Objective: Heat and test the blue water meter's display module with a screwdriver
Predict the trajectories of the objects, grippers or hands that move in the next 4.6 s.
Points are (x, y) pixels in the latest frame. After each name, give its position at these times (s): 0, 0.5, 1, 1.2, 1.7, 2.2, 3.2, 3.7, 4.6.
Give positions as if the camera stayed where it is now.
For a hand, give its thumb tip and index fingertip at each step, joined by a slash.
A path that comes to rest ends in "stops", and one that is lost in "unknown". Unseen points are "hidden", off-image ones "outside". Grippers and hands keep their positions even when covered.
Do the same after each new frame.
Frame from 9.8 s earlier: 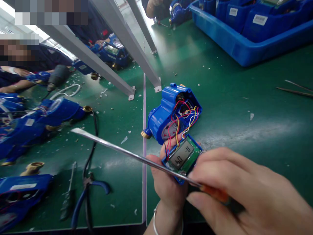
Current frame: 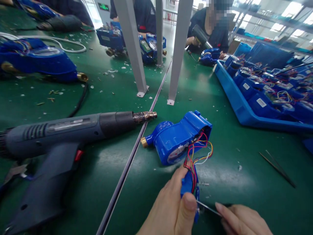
orange-handled screwdriver: hidden (206, 210) (209, 202) (218, 218) (223, 219) (227, 207) (212, 193) (217, 181) (241, 207)
LCD display module in blue frame: (191, 191) (192, 193) (192, 190) (191, 192) (189, 195) (189, 202) (190, 198) (194, 199) (190, 200)
left hand: (192, 195)/(194, 165) (165, 174)/(190, 168) (166, 171)/(190, 165) (168, 170)/(191, 164) (170, 170)/(191, 169) (174, 175)/(194, 177) (175, 165)/(203, 176) (178, 169)/(201, 175) (171, 166)/(207, 178)

